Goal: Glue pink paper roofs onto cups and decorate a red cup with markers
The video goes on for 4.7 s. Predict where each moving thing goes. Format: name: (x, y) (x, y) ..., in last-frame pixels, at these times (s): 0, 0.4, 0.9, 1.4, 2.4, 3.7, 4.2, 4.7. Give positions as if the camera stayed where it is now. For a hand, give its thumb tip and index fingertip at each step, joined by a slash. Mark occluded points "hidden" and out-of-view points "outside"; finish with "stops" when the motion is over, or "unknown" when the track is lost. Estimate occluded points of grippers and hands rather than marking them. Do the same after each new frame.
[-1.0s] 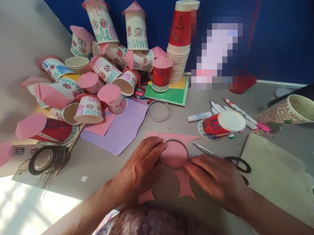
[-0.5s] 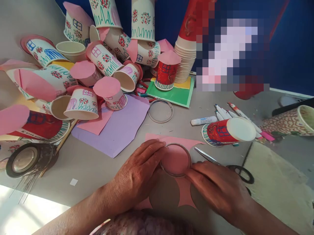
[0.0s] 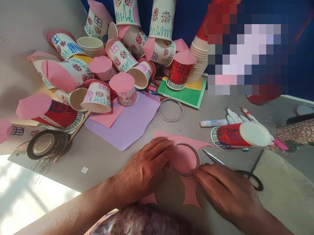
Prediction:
thick metal bangle ring: (184, 160) (185, 159) (185, 160) (184, 158) (181, 156) (174, 152) stops
white pen with blue end: hidden hidden hidden hidden hidden (253, 125) (240, 120) (303, 137)
left hand: (168, 163)/(179, 150) (166, 163)/(179, 150) (168, 164)/(180, 152) (165, 163)/(181, 156) (174, 166)/(178, 154) unknown
right hand: (203, 177)/(192, 172) (202, 176)/(194, 173) (202, 176)/(192, 173) (201, 174)/(193, 173) (202, 174)/(192, 172) (265, 132)/(256, 134) (242, 130)/(234, 133) outside/(304, 141)

